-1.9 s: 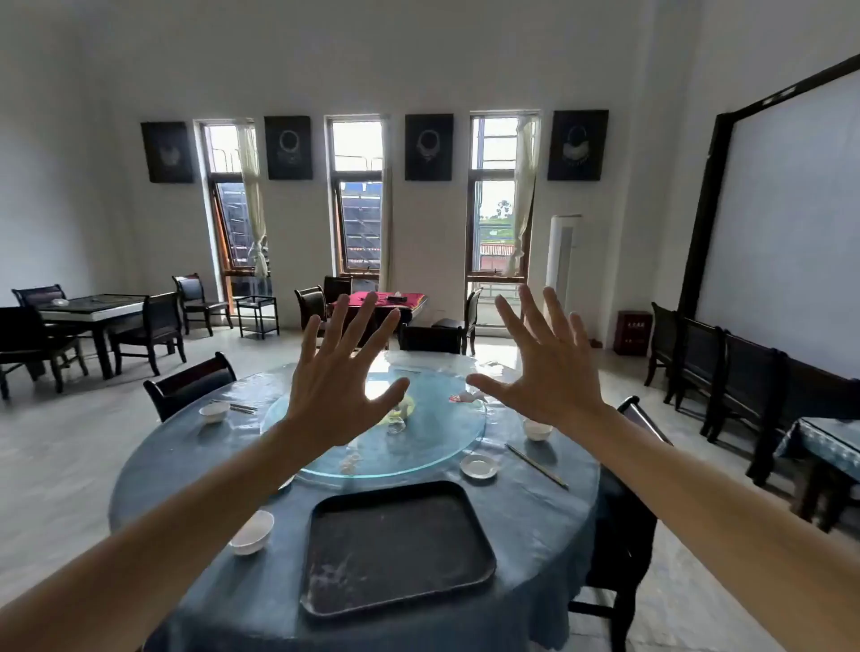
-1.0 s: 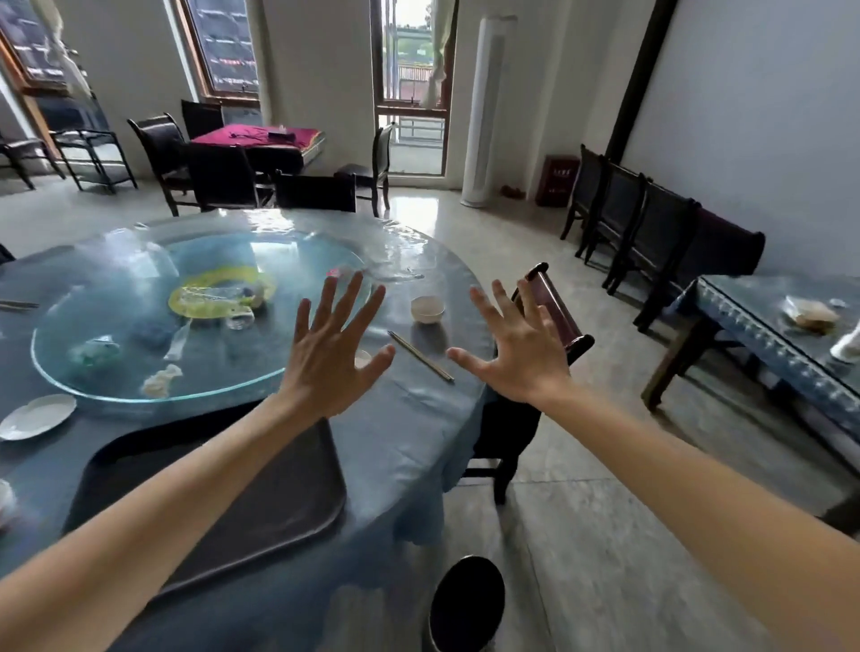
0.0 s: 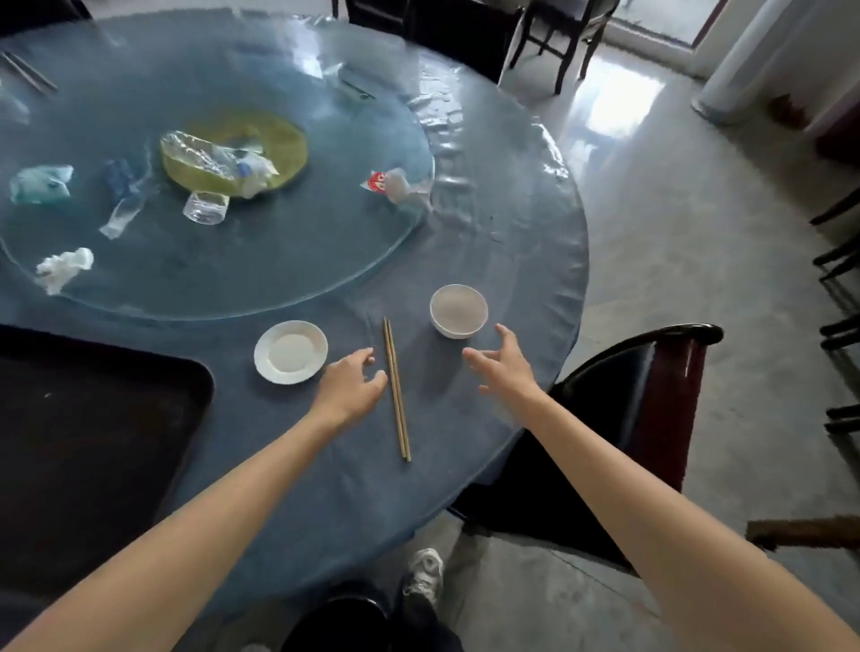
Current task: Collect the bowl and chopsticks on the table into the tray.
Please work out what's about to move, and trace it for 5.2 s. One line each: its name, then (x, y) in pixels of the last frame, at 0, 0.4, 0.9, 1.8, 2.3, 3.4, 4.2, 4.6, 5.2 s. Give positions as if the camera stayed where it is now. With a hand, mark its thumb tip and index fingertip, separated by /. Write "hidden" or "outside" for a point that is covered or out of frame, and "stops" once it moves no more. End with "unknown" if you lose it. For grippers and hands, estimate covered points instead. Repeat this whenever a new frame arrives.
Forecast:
white bowl: (458, 311) (458, 310) (462, 318) (275, 446) outside outside outside outside outside
pair of wooden chopsticks: (396, 389) (397, 387) (381, 401) (123, 586) outside outside outside outside outside
left hand: (383, 375)/(372, 353) (408, 384)/(382, 381) (386, 405)/(366, 395) (122, 564)/(146, 561) outside outside outside outside outside
right hand: (465, 352)/(496, 327) (475, 330)/(485, 317) (482, 342)/(488, 320) (304, 477)/(301, 429) outside outside outside outside outside

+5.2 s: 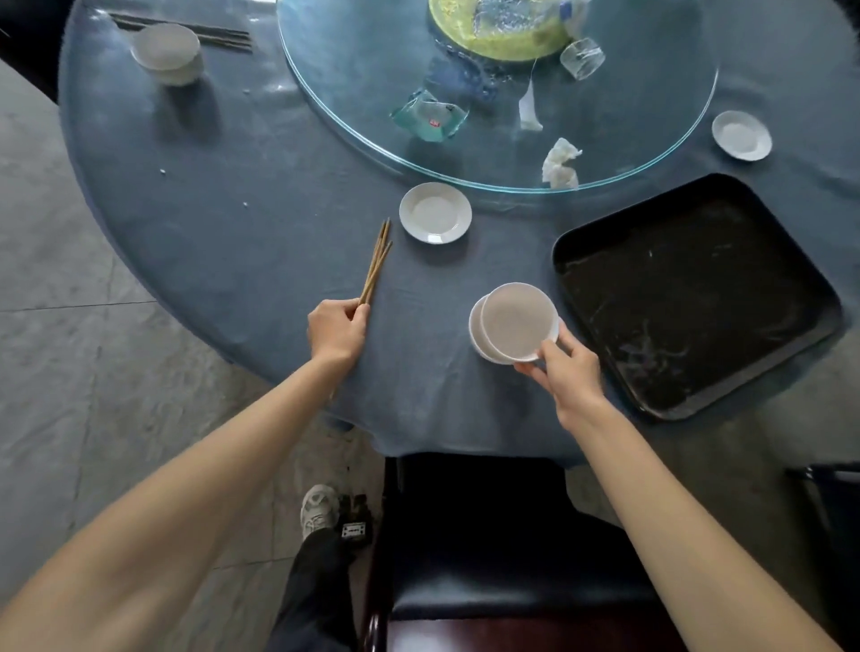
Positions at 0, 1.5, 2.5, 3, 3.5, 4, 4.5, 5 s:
white bowl: (519, 321) (494, 325) (138, 213) (124, 51) (156, 28) (173, 46) (180, 56) (177, 57)
white bowl: (484, 332) (492, 339) (150, 230) (132, 71) (156, 41) (171, 58) (179, 67) (175, 68)
pair of wooden chopsticks: (363, 307) (344, 328) outside outside outside (164, 12) (179, 17) (163, 11)
pair of wooden chopsticks: (371, 276) (344, 328) outside outside outside (167, 16) hidden hidden
pair of wooden chopsticks: (185, 31) (185, 31) (185, 31) (185, 31) (185, 31) (184, 26) (184, 23) (168, 17)
left hand: (363, 304)/(371, 309) (358, 318)/(348, 325) outside (7, 12)/(7, 25) outside (160, 31)/(167, 16) (167, 27)/(168, 24) (165, 8)/(167, 26)
right hand: (540, 351)/(547, 320) (513, 353)/(513, 326) (149, 242)/(160, 220) (133, 79)/(135, 62) (153, 50)/(161, 33) (159, 58)/(187, 57) (165, 66)/(187, 72) (161, 68)/(190, 75)

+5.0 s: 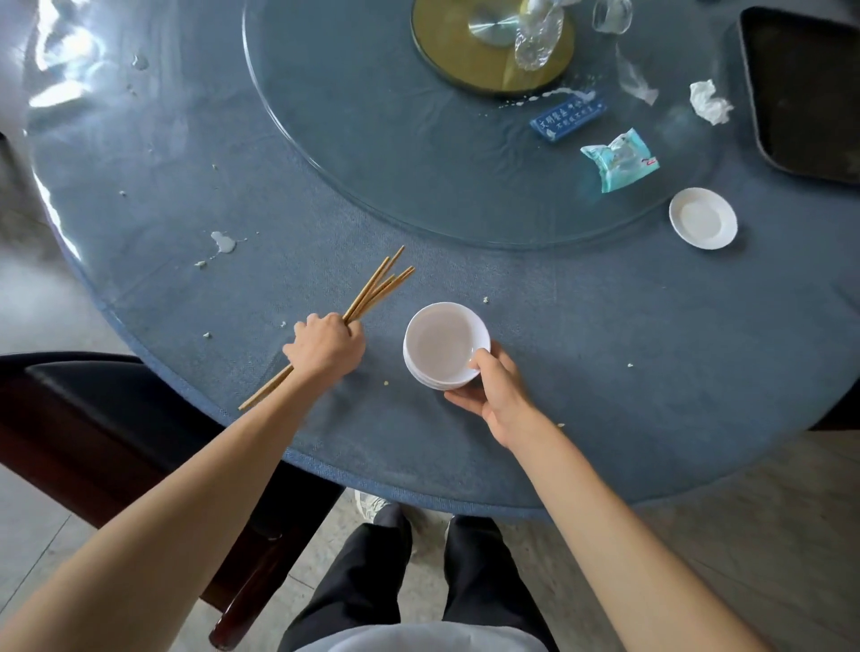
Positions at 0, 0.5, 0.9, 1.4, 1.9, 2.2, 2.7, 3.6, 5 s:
white bowl: (446, 343) (580, 394) outside outside outside outside outside (839, 110) (831, 113)
white bowl: (443, 354) (567, 403) outside outside outside outside outside (832, 121) (823, 122)
white bowl: (441, 360) (561, 411) outside outside outside outside outside (832, 127) (814, 132)
pair of wooden chopsticks: (332, 331) (456, 374) (770, 464) outside outside outside outside outside outside
left hand: (345, 324)/(338, 339) (472, 362)/(467, 377) (788, 459)/(780, 464) outside outside outside outside outside outside
right hand: (474, 363)/(471, 341) (604, 426)/(594, 397) outside outside outside outside outside (848, 96)/(817, 101) outside

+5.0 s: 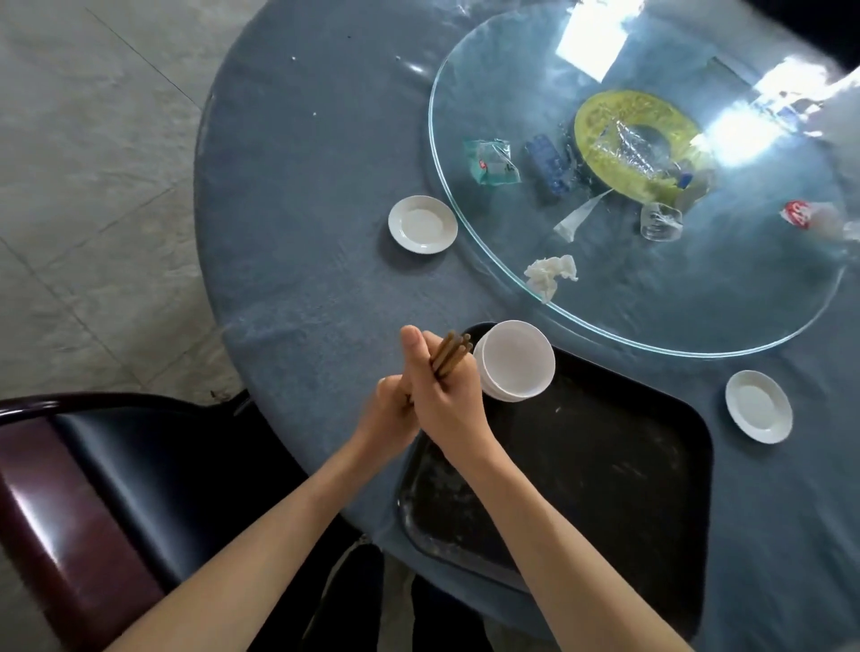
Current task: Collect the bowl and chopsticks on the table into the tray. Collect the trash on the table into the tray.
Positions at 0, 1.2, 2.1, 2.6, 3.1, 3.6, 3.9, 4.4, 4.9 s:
pair of wooden chopsticks: (438, 366) (525, 448) (528, 441) stops
small white saucer: (422, 224) (422, 224) (422, 224) (422, 224) (423, 223) (503, 193) (657, 241) (789, 387) (779, 406)
left hand: (433, 381)/(430, 389) (524, 480)/(510, 451) (515, 444)/(509, 430) (407, 267)/(412, 268) (398, 238)/(392, 233) (474, 204)/(477, 189) (617, 254)/(612, 237) (748, 383)/(741, 370) (742, 403)/(734, 392)
right hand: (408, 327)/(432, 379) (524, 441)/(553, 416) (562, 431)/(572, 404) (541, 292)/(527, 301) (447, 244)/(446, 247) (520, 227)/(525, 224) (676, 274)/(682, 276) (801, 425)/(814, 424) (789, 432)/(802, 428)

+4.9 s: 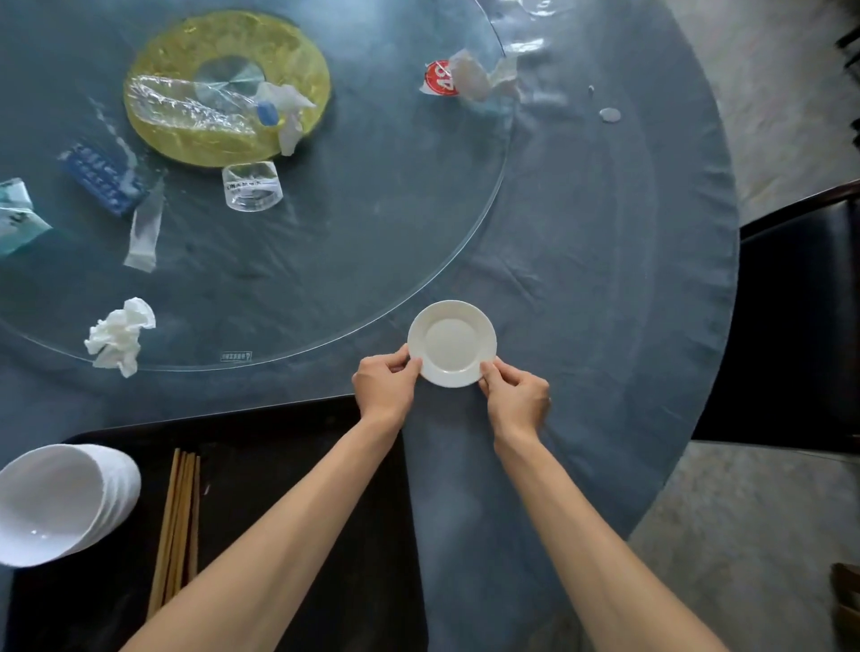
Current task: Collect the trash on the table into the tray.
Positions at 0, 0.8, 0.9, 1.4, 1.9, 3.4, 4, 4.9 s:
small white saucer: (451, 343) (447, 356) (437, 374) (244, 552) (66, 651) (85, 637) stops
small white saucer: (451, 347) (448, 359) (437, 376) (245, 555) outside hidden hidden hidden
crumpled white tissue: (120, 335) (120, 335) (120, 335) (120, 335) (120, 335) (120, 335) (140, 304) (224, 341)
teal plastic packet: (17, 218) (17, 218) (17, 218) (17, 218) (17, 218) (17, 218) (7, 217) (87, 305)
thin clear plastic wrapper: (145, 229) (145, 229) (145, 229) (145, 229) (145, 229) (145, 229) (145, 229) (204, 333)
left hand: (417, 360)/(413, 346) (406, 365)/(405, 345) (392, 382)/(391, 361) (182, 586)/(167, 562) outside outside (46, 254)/(2, 202) (72, 337)/(74, 297)
right hand: (480, 363)/(483, 355) (493, 366)/(487, 354) (486, 379)/(479, 367) (300, 529)/(300, 512) (119, 616)/(95, 613) (112, 372)/(131, 317) (129, 298)/(139, 296) (175, 346)/(191, 331)

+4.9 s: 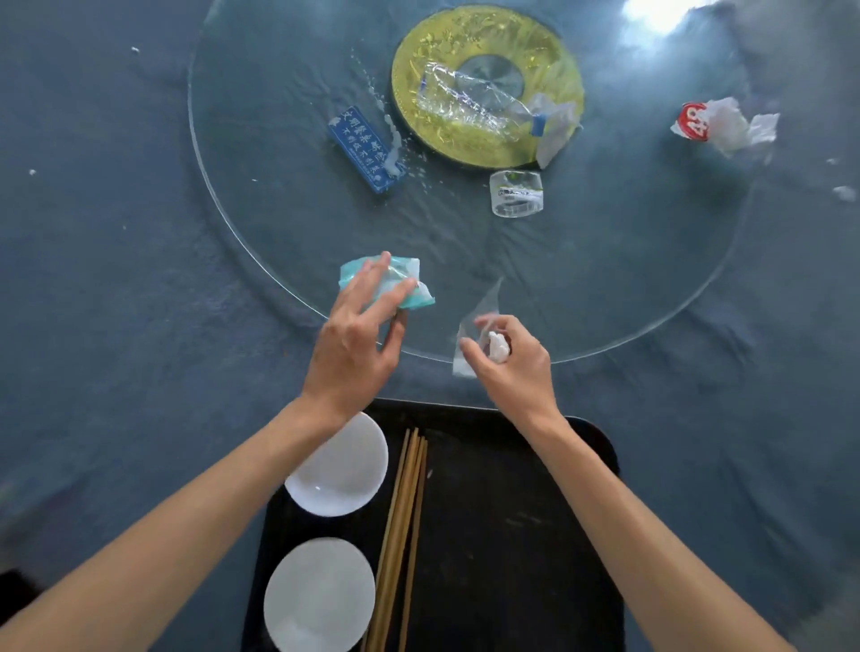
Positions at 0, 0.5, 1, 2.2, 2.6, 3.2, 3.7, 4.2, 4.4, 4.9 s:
crumpled white tissue: (497, 347) (559, 481) (545, 510) (545, 510) (545, 510) (545, 510) (545, 510) (545, 510) hidden hidden
teal plastic packet: (387, 284) (479, 453) (462, 448) (462, 448) (462, 448) (462, 448) (462, 448) (462, 448) (462, 448) hidden
thin clear plastic wrapper: (474, 333) (552, 453) (543, 455) (543, 455) (543, 455) hidden hidden hidden hidden hidden
small clear plastic cup: (516, 194) (516, 194) (516, 194) (508, 191) (518, 310) (527, 471) (506, 465) (506, 465) (506, 465) hidden
crumpled white tissue: (736, 126) (736, 126) (736, 126) (712, 121) (631, 304) (574, 453) (572, 455) (572, 455) (572, 455) hidden
left hand: (395, 317)/(407, 281) (485, 518)/(515, 488) (522, 491)/(541, 437) (534, 202)/(548, 170) (556, 334)/(566, 291) (567, 512)/(565, 449) (552, 461)/(538, 385) (434, 221)/(416, 149) (428, 166)/(429, 95) (453, 104)/(432, 56)
right hand: (464, 343)/(475, 332) (545, 483)/(562, 467) (583, 433)/(606, 397) (706, 150)/(697, 126) (639, 341)/(633, 308) (568, 502)/(566, 453) (614, 449)/(610, 405) (573, 219)/(591, 182) (562, 143)/(593, 115) (513, 128)/(524, 108)

